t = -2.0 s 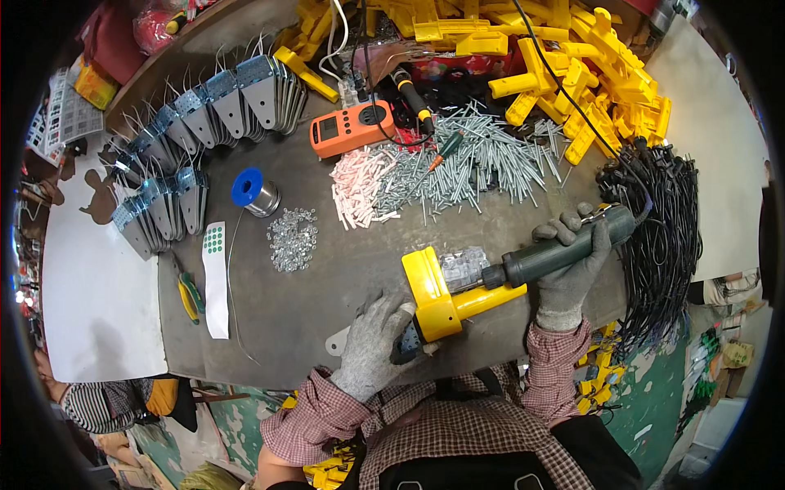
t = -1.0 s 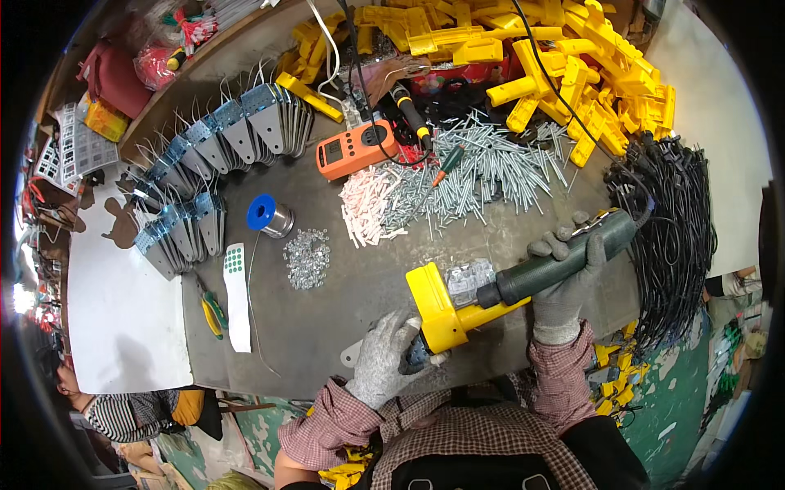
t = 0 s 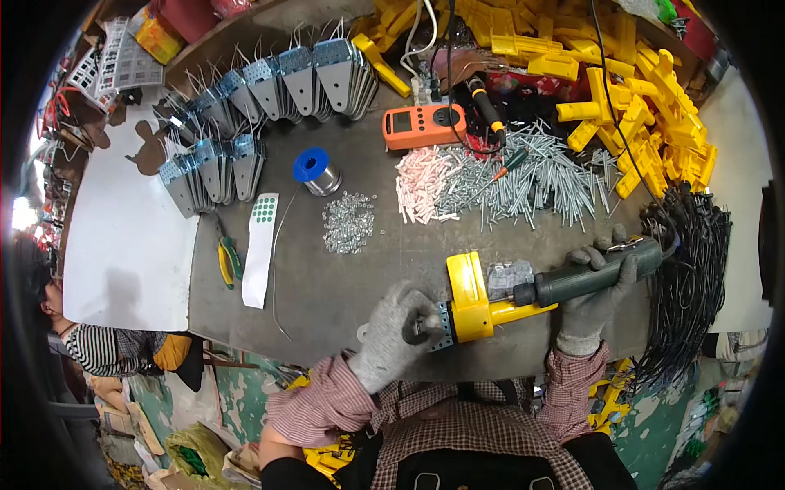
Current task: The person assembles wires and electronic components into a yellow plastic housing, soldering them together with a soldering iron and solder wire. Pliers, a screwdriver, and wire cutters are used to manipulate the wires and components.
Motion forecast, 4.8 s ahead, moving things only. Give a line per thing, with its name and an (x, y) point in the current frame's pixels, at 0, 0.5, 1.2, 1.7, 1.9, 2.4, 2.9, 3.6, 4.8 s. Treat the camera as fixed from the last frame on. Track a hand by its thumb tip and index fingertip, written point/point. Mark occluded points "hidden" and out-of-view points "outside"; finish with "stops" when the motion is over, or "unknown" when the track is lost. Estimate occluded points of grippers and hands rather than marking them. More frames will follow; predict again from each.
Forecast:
dark green electric screwdriver: (586, 277) (592, 284) (589, 284) (594, 301) (593, 302) (589, 305) (591, 306) (590, 305) (624, 210)
left hand: (433, 326)/(427, 311) (444, 337)/(439, 320) (445, 328)/(445, 313) (380, 228)/(377, 219) (416, 291)/(409, 279) (445, 350)/(437, 341) (444, 353)/(439, 337) (437, 347)/(442, 332) (433, 339)/(419, 303)
right hand: (632, 256)/(619, 228) (639, 269)/(623, 250) (640, 269)/(625, 239) (646, 297)/(633, 265) (643, 297)/(629, 269) (641, 298)/(624, 278) (640, 301)/(627, 267) (639, 299)/(622, 278) (623, 237)/(634, 216)

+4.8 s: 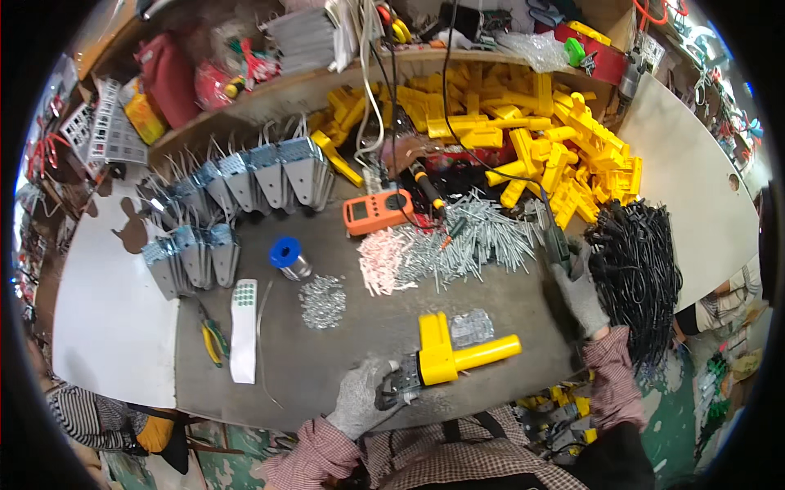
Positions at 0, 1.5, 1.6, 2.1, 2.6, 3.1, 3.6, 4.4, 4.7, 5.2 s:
dark green electric screwdriver: (556, 243) (571, 275) stops
yellow housing with metal plate: (438, 360) (429, 345) (434, 347) (413, 374) stops
black power cord: hidden (686, 223) (693, 232) (524, 283) (508, 272) (510, 265) (510, 266) (514, 266) stops
left hand: (408, 392)/(389, 362) (383, 344)/(389, 339) (389, 344)/(394, 338) (375, 379)/(378, 366) (409, 330)/(410, 303) (393, 312)/(397, 304) (389, 315)/(394, 305) (415, 323)/(416, 301) (403, 268)/(393, 260) (382, 316)/(383, 302)
right hand: (558, 264)/(566, 244) (694, 202)/(693, 195) (691, 188)/(691, 182) (549, 265)/(534, 242) (452, 323)/(443, 311) (425, 318)/(420, 313) (425, 321)/(422, 321) (423, 324)/(412, 300) (438, 281)/(431, 281) (425, 323)/(422, 323)

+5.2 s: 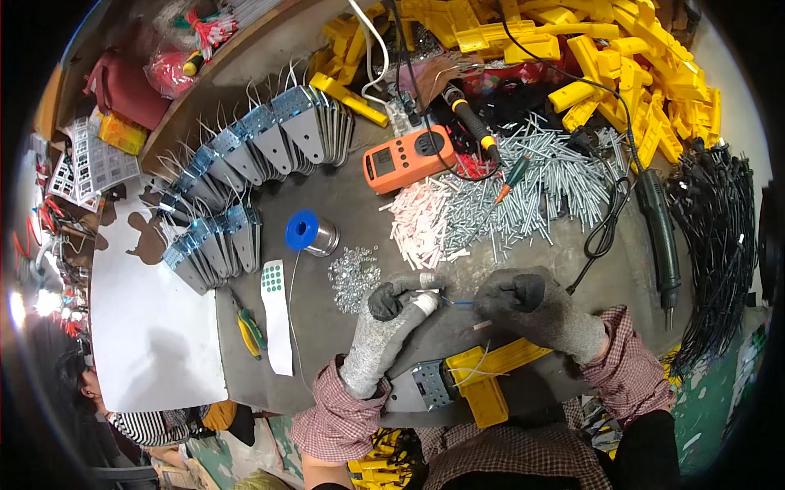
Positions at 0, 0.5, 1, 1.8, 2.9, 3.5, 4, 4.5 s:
yellow housing with metal plate: (473, 372) (473, 372) (473, 372) (473, 372) (473, 372) (473, 372) (470, 376) (461, 389)
red indicator light with leads: hidden hidden hidden hidden (470, 292) (484, 292) (497, 315) (508, 335)
left hand: (429, 301)/(430, 281) (450, 318)/(452, 299) (456, 312)/(441, 280) (445, 198)/(462, 172) (441, 331)/(479, 316) (476, 310)/(478, 300) (469, 396)/(464, 381) (493, 362)/(491, 350)
right hand: (482, 313)/(479, 309) (482, 307)/(474, 303) (480, 302)/(470, 287) (483, 327)/(466, 308) (500, 238)/(481, 251) (496, 285)/(487, 283) (499, 376)/(483, 347) (493, 311)/(502, 316)

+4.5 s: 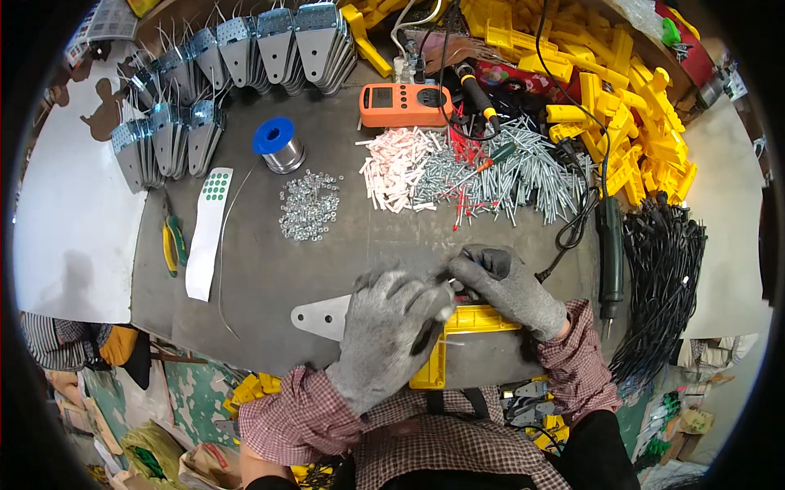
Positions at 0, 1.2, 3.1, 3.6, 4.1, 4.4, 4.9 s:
black power cord: (574, 230) (564, 232) (548, 234) (552, 232) (559, 231) (563, 230) (571, 230)
red indicator light with leads: (461, 298) (452, 285) (430, 304) (427, 296) (422, 287) (448, 290) (409, 270)
left hand: (444, 321)/(444, 307) (440, 296)/(430, 273) (441, 313)/(440, 285) (440, 305)/(453, 263) (433, 293)/(440, 262) (433, 296)/(449, 269) (380, 282)/(381, 236)
right hand: (451, 269)/(453, 281) (461, 282)/(456, 273) (453, 310)/(450, 303) (462, 307)/(461, 289) (453, 301)/(457, 288) (457, 303)/(459, 284) (447, 279)/(443, 268)

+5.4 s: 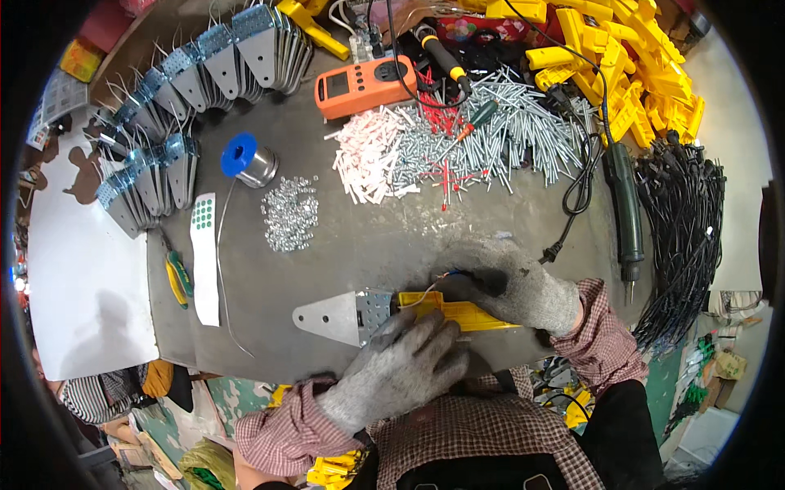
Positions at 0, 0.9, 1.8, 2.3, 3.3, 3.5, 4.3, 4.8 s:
black power cord: (579, 194) (553, 198) (553, 202) (542, 205) (561, 199) (545, 198) (522, 260) (522, 260)
black and yellow soldering iron: (442, 55) (442, 55) (442, 55) (442, 55) (442, 55) (442, 55) (543, 47) (512, 166)
strand of solder wire: (218, 263) (218, 263) (218, 263) (218, 263) (218, 263) (218, 263) (306, 275) (356, 254)
red indicator light with leads: (406, 272) (425, 287) (423, 292) (407, 319) hidden hidden (431, 342) (431, 342)
left hand: (433, 375)/(457, 358) (436, 330)/(420, 291) (432, 324)/(426, 305) (435, 326)/(422, 284) (420, 315)/(420, 272) (418, 304)/(419, 265) (377, 302)/(380, 278) (412, 310)/(421, 275)
right hand: (447, 290)/(435, 271) (456, 294)/(446, 279) (458, 312)/(442, 298) (443, 314)/(435, 302) (451, 307)/(435, 278) (453, 303)/(436, 288) (516, 51)/(516, 38) (517, 135)/(499, 157)

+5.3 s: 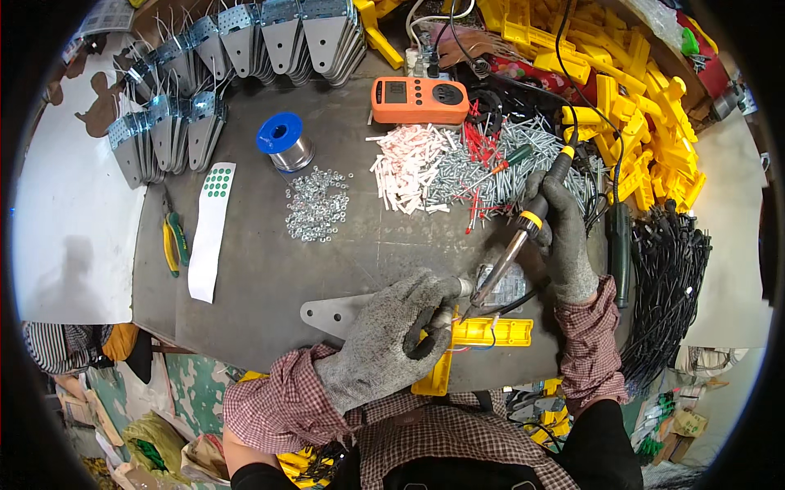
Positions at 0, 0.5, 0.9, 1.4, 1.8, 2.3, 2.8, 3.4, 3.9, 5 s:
yellow housing with metal plate: (442, 336) (442, 336) (442, 336) (442, 336) (442, 336) (442, 336) (448, 332) (442, 329) (447, 330) (429, 309)
black power cord: (592, 216) (592, 216) (592, 216) (592, 216) (592, 216) (592, 216) (590, 238) (577, 244) (575, 243) (572, 238)
black and yellow soldering iron: (540, 203) (562, 221) (549, 234) (552, 230) (588, 150) (495, 95) stops
small green screwdriver with orange cap: (515, 157) (515, 157) (515, 157) (515, 157) (515, 157) (515, 157) (515, 157) (515, 157) (515, 157) (529, 299)
strand of solder wire: (380, 263) hidden hidden hidden (255, 160) (248, 161) stops
small white insulating sleeve: hidden hidden hidden hidden hidden (487, 260) (474, 307) (453, 273) (443, 279) (457, 268)
small white insulating sleeve: hidden hidden hidden hidden hidden hidden (465, 312) (443, 325) (424, 335) (447, 330)
left hand: (436, 317)/(458, 287) (442, 352)/(465, 325) (447, 365)/(474, 313) (413, 362)/(424, 339) (305, 289)/(327, 262) (500, 271)/(497, 256) (438, 328)/(445, 307) (415, 356)/(434, 339) (425, 335)/(426, 330) (428, 348)/(438, 322)
right hand: (546, 179)/(527, 193) (575, 187)/(554, 202) (557, 206)/(536, 206) (558, 205)/(540, 208) (580, 157)/(579, 137) (521, 139)/(530, 97) (499, 311)/(489, 306) (467, 272)/(470, 266) (459, 275)/(462, 264) (479, 317)/(485, 306)

